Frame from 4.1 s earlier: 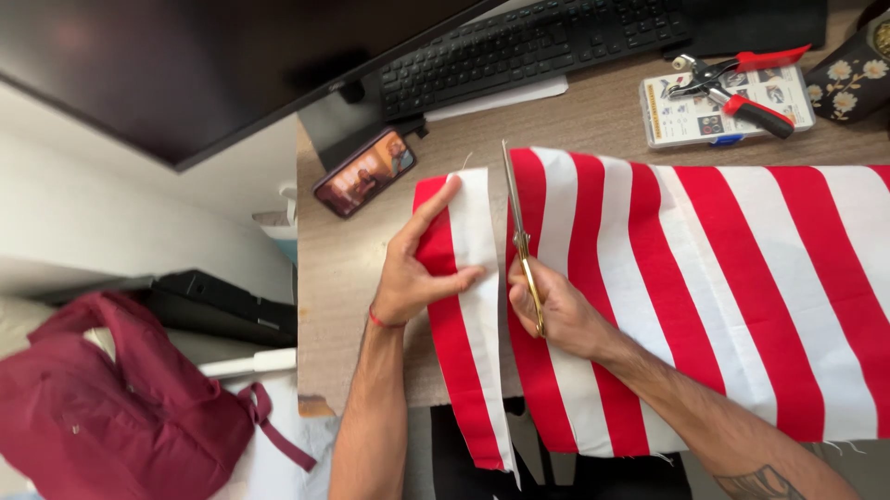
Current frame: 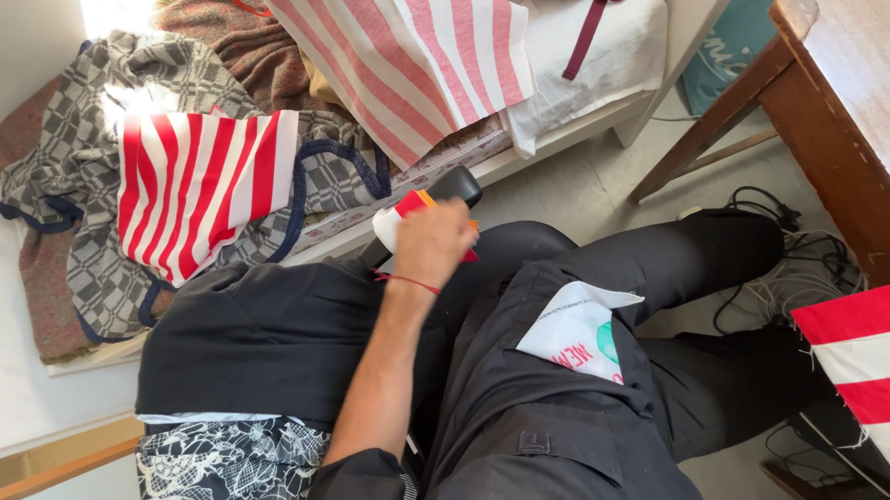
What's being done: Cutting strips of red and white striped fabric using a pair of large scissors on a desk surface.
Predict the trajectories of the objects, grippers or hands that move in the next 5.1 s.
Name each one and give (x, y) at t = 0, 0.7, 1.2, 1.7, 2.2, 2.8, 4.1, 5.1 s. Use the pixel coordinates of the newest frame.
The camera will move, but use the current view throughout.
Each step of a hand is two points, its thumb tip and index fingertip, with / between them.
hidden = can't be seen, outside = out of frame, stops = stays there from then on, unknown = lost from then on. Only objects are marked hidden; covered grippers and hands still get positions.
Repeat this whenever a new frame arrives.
gold-handled scissors: hidden hidden outside outside outside (710, 426) (762, 387) (747, 390)
large red and white striped fabric: (851, 354) (851, 354) (851, 354) outside outside outside outside outside
red and white fabric strip: (400, 222) (450, 241) (448, 250) (448, 250) hidden hidden hidden hidden
left hand: (469, 231)/(457, 229) (460, 244)/(417, 158) (809, 334)/(807, 256) (830, 369)/(852, 353) (889, 339)/(831, 357) (889, 356)/(870, 350) (846, 361)/(797, 351) (850, 362)/(793, 338)

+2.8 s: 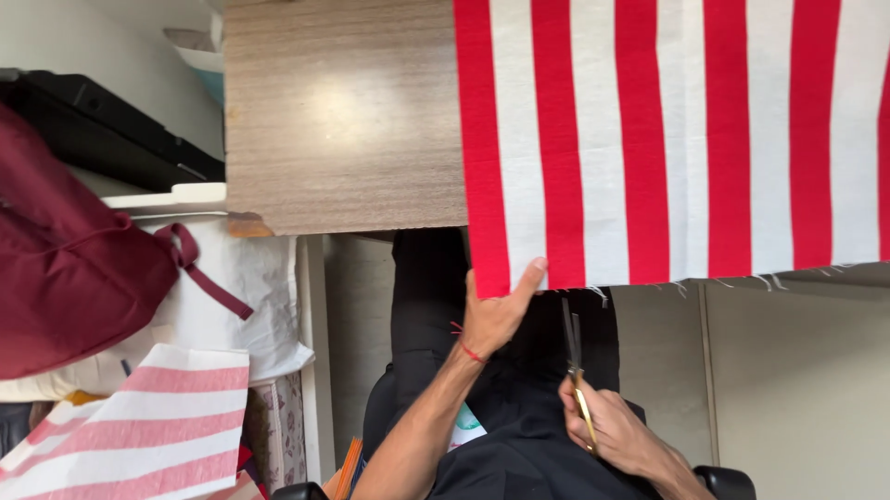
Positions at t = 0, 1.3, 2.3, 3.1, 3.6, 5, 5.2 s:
gold-handled scissors: (576, 372) (546, 342) (547, 348) (547, 351) (545, 353) (543, 345) (543, 339)
large red and white striped fabric: (681, 139) (623, 190) (611, 195) (612, 199) (609, 201) stops
left hand: (540, 262)/(536, 254) (536, 291)/(519, 319) (536, 292)/(505, 325) (536, 294)/(514, 324) (532, 296)/(512, 325) (527, 309)/(502, 326) (531, 315)/(502, 333)
right hand: (561, 411)/(573, 414) (540, 390)/(538, 389) (535, 390)/(541, 398) (532, 398)/(544, 403) (529, 401)/(545, 406) (529, 394)/(546, 402) (539, 388)/(545, 398)

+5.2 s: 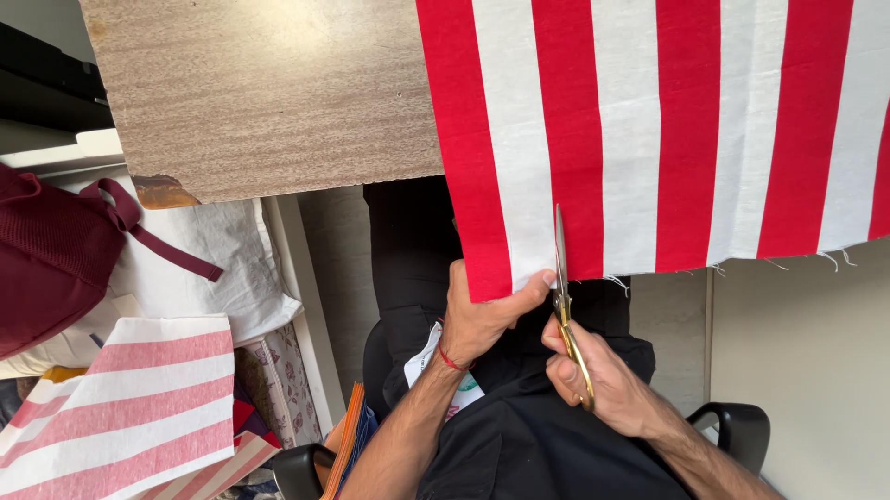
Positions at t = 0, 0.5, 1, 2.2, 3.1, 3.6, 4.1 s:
gold-handled scissors: (562, 301) (560, 298) (561, 299) (567, 290) (563, 290) (559, 288) (561, 283)
left hand: (548, 277)/(514, 300) (548, 277)/(523, 292) (543, 272)/(543, 254) (549, 296)/(533, 294) (544, 308)/(520, 308) (541, 311)/(510, 313) (539, 314)/(512, 317)

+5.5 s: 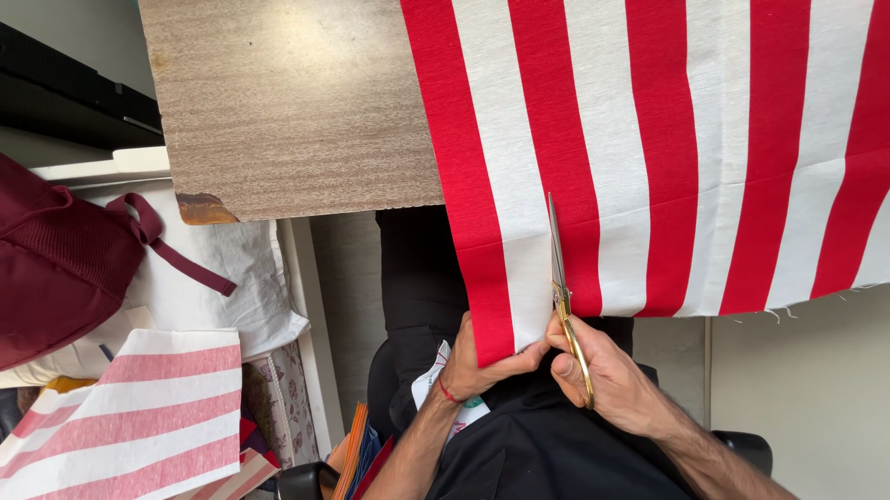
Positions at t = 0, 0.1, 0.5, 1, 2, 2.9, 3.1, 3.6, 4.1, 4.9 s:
gold-handled scissors: (560, 294) (561, 294) (555, 295) (554, 294) (546, 286) (543, 271) (542, 270) (542, 268) (543, 266) (546, 255)
large red and white striped fabric: (654, 156) (654, 156) (643, 151) (641, 150) (624, 146) (625, 141) (624, 140) (621, 140) (625, 131) (631, 132)
left hand: (546, 341)/(520, 339) (546, 340)/(521, 339) (539, 342)/(519, 337) (538, 342)/(520, 338) (531, 354)/(520, 336) stops
right hand: (556, 361)/(565, 362) (556, 362)/(564, 362) (552, 360)/(564, 363) (550, 356)/(561, 362) (541, 351)/(557, 355) (549, 339)/(553, 342) (541, 332)/(554, 340) (534, 327)/(553, 337) (542, 327)/(555, 334) (538, 318)/(556, 324)

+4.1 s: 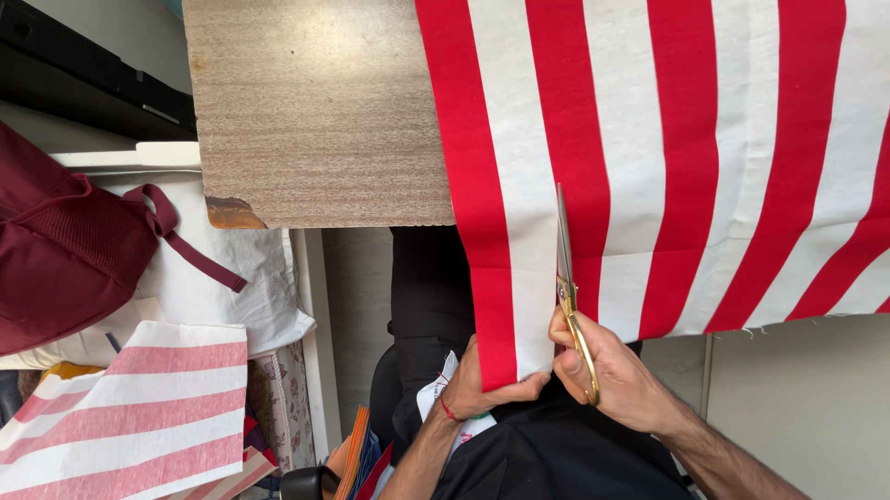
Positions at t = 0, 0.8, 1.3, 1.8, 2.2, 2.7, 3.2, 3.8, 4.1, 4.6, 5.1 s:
gold-handled scissors: (566, 289) (569, 278) (577, 268) (576, 263) (575, 258) (572, 149) (570, 193) (558, 227) (550, 214) stops
large red and white striped fabric: (665, 167) (671, 168) (687, 168) (689, 168) (694, 167) (738, 116) (750, 123) (714, 118) (702, 112) (667, 110) (638, 93)
left hand: (543, 377)/(540, 349) (545, 381)/(534, 365) (549, 385)/(534, 375) (551, 384)/(542, 366) (556, 382)/(553, 346) (600, 315)/(591, 283) (486, 469)/(488, 379) (599, 295)/(594, 237) (591, 278)/(587, 219) (568, 263)/(589, 215) (564, 260)/(589, 214)
right hand: (563, 352)/(573, 358) (559, 342)/(573, 347) (579, 332)/(572, 334) (560, 320)/(576, 331) (554, 318)/(576, 328) (571, 216)/(575, 239) (584, 238)/(583, 269) (587, 228)/(579, 294) (569, 240)/(544, 294) (552, 256)/(556, 294) (550, 267)/(578, 296)

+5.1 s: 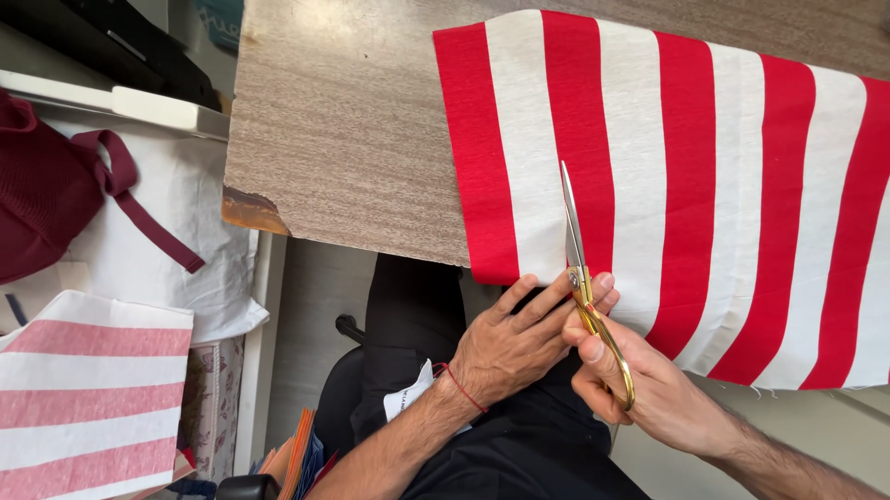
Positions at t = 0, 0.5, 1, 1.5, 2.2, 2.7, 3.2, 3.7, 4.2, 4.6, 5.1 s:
gold-handled scissors: (580, 281) (580, 267) (577, 262) (582, 253) (572, 312) (569, 307) (553, 317) (555, 308) (561, 295) (564, 289) (571, 271)
large red and white striped fabric: (688, 201) (692, 203) (698, 206) (710, 217) (707, 233) (723, 237) (732, 240) (720, 235) (721, 232) stops
left hand: (584, 333)/(618, 297) (585, 332)/(617, 294) (585, 332)/(615, 295) (592, 347)/(612, 308) (590, 365)/(606, 315) (576, 289)/(531, 210) (566, 301)/(526, 228) (557, 282)/(525, 232) stops
right hand: (574, 339)/(590, 368) (578, 324)/(592, 355) (576, 317)/(575, 349) (569, 311)/(584, 343) (584, 369)/(550, 386) (575, 360)/(566, 379) (537, 369)/(535, 389) (540, 361)/(537, 380) (555, 348)/(543, 368) (549, 339)/(541, 362) (551, 319)/(548, 350)

